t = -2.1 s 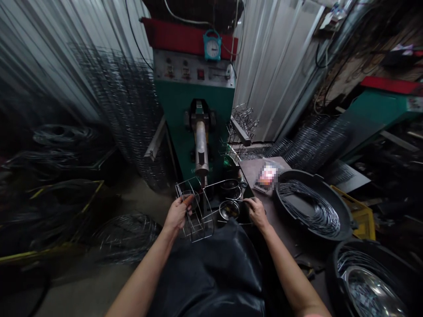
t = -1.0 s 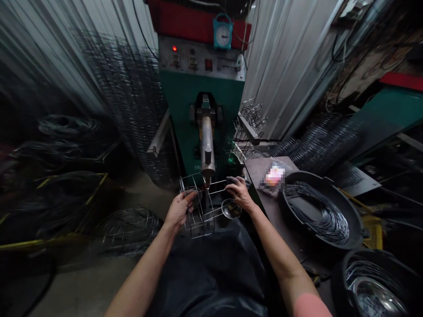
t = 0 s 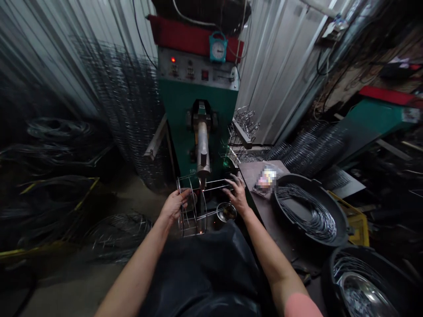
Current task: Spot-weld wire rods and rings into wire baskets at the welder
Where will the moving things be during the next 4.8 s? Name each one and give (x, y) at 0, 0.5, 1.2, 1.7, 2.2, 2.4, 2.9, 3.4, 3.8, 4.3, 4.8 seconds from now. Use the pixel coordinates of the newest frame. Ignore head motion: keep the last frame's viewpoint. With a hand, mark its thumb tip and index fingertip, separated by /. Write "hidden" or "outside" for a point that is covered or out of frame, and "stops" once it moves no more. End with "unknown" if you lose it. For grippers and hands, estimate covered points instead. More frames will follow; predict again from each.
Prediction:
wire basket with long handle frame: (196, 205) (196, 237) (199, 278) (210, 256) (200, 259) (198, 260) (199, 255) (192, 241) (196, 227) (198, 214) (198, 210)
left hand: (194, 191)/(189, 191) (169, 230)/(174, 217) outside/(191, 297) (193, 290)/(185, 269) (185, 274)/(180, 261) (181, 271)/(176, 259) (194, 257)/(184, 254) (191, 240)/(179, 231) (194, 216)/(185, 212) (195, 202)/(187, 202) (195, 195)/(188, 197)
right hand: (224, 190)/(223, 185) (210, 243)/(205, 247) (228, 216)/(227, 228) (254, 211)/(247, 210) (271, 241)/(263, 230) (271, 245)/(264, 231) (240, 239)/(235, 233) (228, 216)/(228, 214) (223, 204)/(223, 204) (221, 190)/(221, 193) (219, 186)/(220, 188)

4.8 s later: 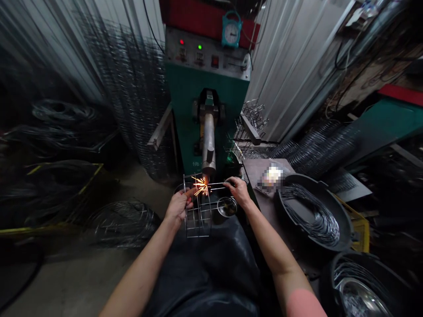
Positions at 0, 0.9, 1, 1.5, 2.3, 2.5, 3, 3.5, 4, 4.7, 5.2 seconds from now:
wire basket with long handle frame: (200, 205) (200, 201) (200, 200) (198, 200) (198, 199) (199, 198) (199, 196) (178, 228) (199, 281) (194, 298) (194, 292)
left hand: (198, 190)/(191, 191) (197, 189)/(190, 189) (197, 187)/(189, 188) (195, 185)/(187, 186) (197, 181)/(188, 183) (198, 180)/(189, 182) (197, 181)/(189, 182) (146, 221)/(147, 220) (185, 246)/(186, 213) (195, 206)/(194, 198) (192, 204)/(194, 199)
right hand: (223, 182)/(224, 183) (218, 189)/(221, 189) (217, 187)/(220, 188) (215, 184)/(220, 186) (215, 182)/(220, 182) (216, 182)/(220, 182) (214, 184)/(219, 184) (242, 212)/(240, 203) (187, 223)/(192, 212) (215, 195)/(214, 195) (214, 200)/(211, 199)

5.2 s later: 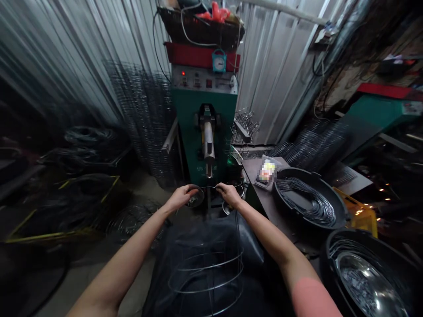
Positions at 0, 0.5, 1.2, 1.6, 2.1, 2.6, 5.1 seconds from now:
wire basket with long handle frame: (205, 260) (210, 245) (210, 238) (208, 239) (205, 240) (205, 239) hidden
left hand: (199, 191)/(200, 189) (199, 184)/(205, 182) (201, 180)/(206, 179) (201, 180)/(205, 180) (202, 179)/(206, 179) (185, 185)/(186, 179) unknown
right hand: (216, 189)/(214, 189) (220, 184)/(214, 182) (218, 179)/(215, 180) (218, 180)/(217, 180) (219, 178)/(219, 182) (227, 186)/(225, 190) (351, 276)/(353, 279)

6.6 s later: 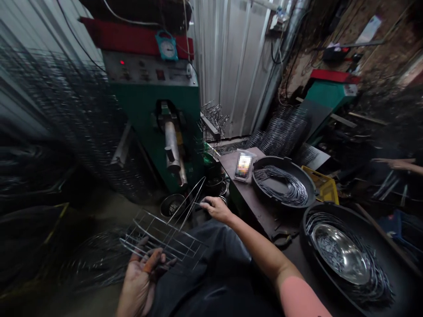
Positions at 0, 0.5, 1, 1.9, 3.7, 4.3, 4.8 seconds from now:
wire basket with long handle frame: (165, 238) (165, 229) (164, 229) (162, 222) (164, 243) (173, 235) (153, 246)
left hand: (164, 252)/(152, 238) (164, 240)/(152, 229) (160, 235)/(152, 227) (159, 225)/(151, 222) (159, 253)/(153, 248) (159, 243)/(153, 243) (138, 257)/(134, 257)
right hand: (200, 204)/(201, 209) (195, 193)/(198, 201) (187, 189)/(190, 196) (187, 199)/(188, 201) (325, 244)/(323, 246) (289, 218)/(285, 217) (230, 230)/(229, 233)

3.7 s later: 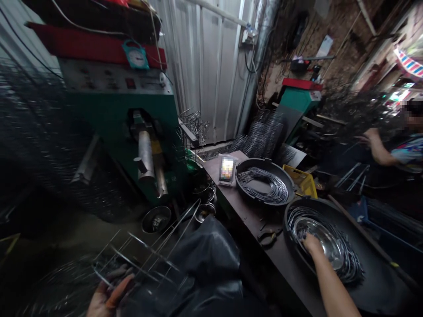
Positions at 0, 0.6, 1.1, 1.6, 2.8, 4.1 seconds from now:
wire basket with long handle frame: (139, 262) (149, 252) (125, 268) (130, 263) (136, 261) (137, 243)
left hand: (132, 275)/(125, 271) (131, 263)/(125, 264) (105, 285)/(101, 286) (119, 276)/(115, 274) (160, 221)/(156, 213) (157, 204)/(154, 203)
right hand: (305, 235)/(304, 237) (269, 215)/(267, 215) (215, 236)/(215, 239) (170, 208)/(175, 216) (163, 207)/(166, 214) (167, 229)/(167, 230)

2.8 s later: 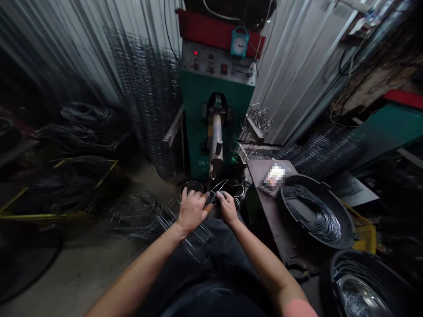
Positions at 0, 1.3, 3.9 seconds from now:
wire basket with long handle frame: (187, 227) (190, 213) hidden
left hand: (211, 204)/(209, 194) (212, 187)/(209, 184) (160, 238)/(157, 234)
right hand: (217, 193)/(217, 199) (215, 214)/(212, 214) unknown

